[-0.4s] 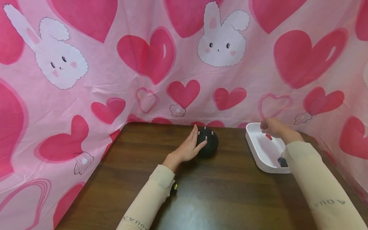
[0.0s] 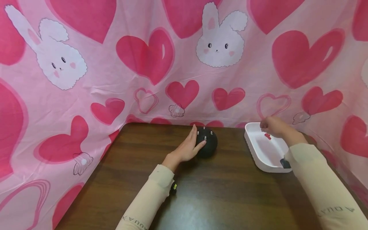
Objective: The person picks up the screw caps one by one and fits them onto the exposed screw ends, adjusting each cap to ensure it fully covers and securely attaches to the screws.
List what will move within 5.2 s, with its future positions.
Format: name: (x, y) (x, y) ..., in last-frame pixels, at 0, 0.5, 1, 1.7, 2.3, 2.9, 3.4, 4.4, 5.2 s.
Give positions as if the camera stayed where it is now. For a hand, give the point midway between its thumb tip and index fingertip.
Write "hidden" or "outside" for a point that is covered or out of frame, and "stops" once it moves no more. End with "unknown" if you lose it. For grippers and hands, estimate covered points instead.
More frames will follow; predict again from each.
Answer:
small red screw cap: hidden (260, 124) (252, 125) (242, 124) (232, 124) (224, 122) (215, 121) (204, 125) (199, 128)
right hand: (263, 130) (261, 128) (253, 127) (242, 126) (232, 125) (223, 122) (215, 122) (205, 126) (200, 130)

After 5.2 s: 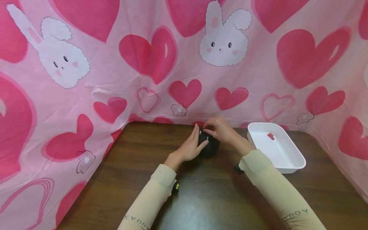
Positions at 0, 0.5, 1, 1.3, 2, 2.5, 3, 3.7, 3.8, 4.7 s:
right hand: (203, 131) (200, 130) (199, 131) (199, 132) (199, 133) (201, 133) (207, 135) (222, 131) (225, 130) (254, 127)

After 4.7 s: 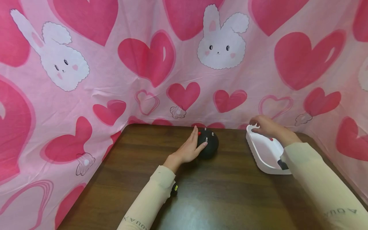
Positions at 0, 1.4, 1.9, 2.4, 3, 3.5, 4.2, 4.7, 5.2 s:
small red screw cap: hidden hidden hidden hidden hidden hidden (255, 132) (252, 127) (247, 125)

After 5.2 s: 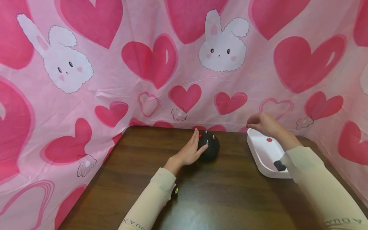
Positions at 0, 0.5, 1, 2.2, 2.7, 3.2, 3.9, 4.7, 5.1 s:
small red screw cap: (247, 127) (242, 126) (237, 125) (222, 123) (217, 123) (213, 125) (208, 127) stops
right hand: (249, 126) (243, 125) (238, 125) (222, 122) (218, 122) (214, 124) (209, 126) (207, 129) (206, 130)

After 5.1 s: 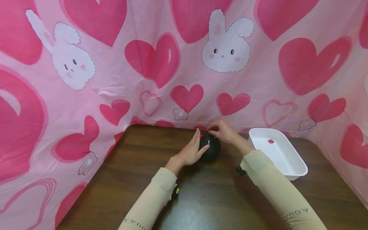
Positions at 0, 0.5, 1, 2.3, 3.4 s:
right hand: (208, 131) (208, 132) (210, 133) (227, 133) (247, 134)

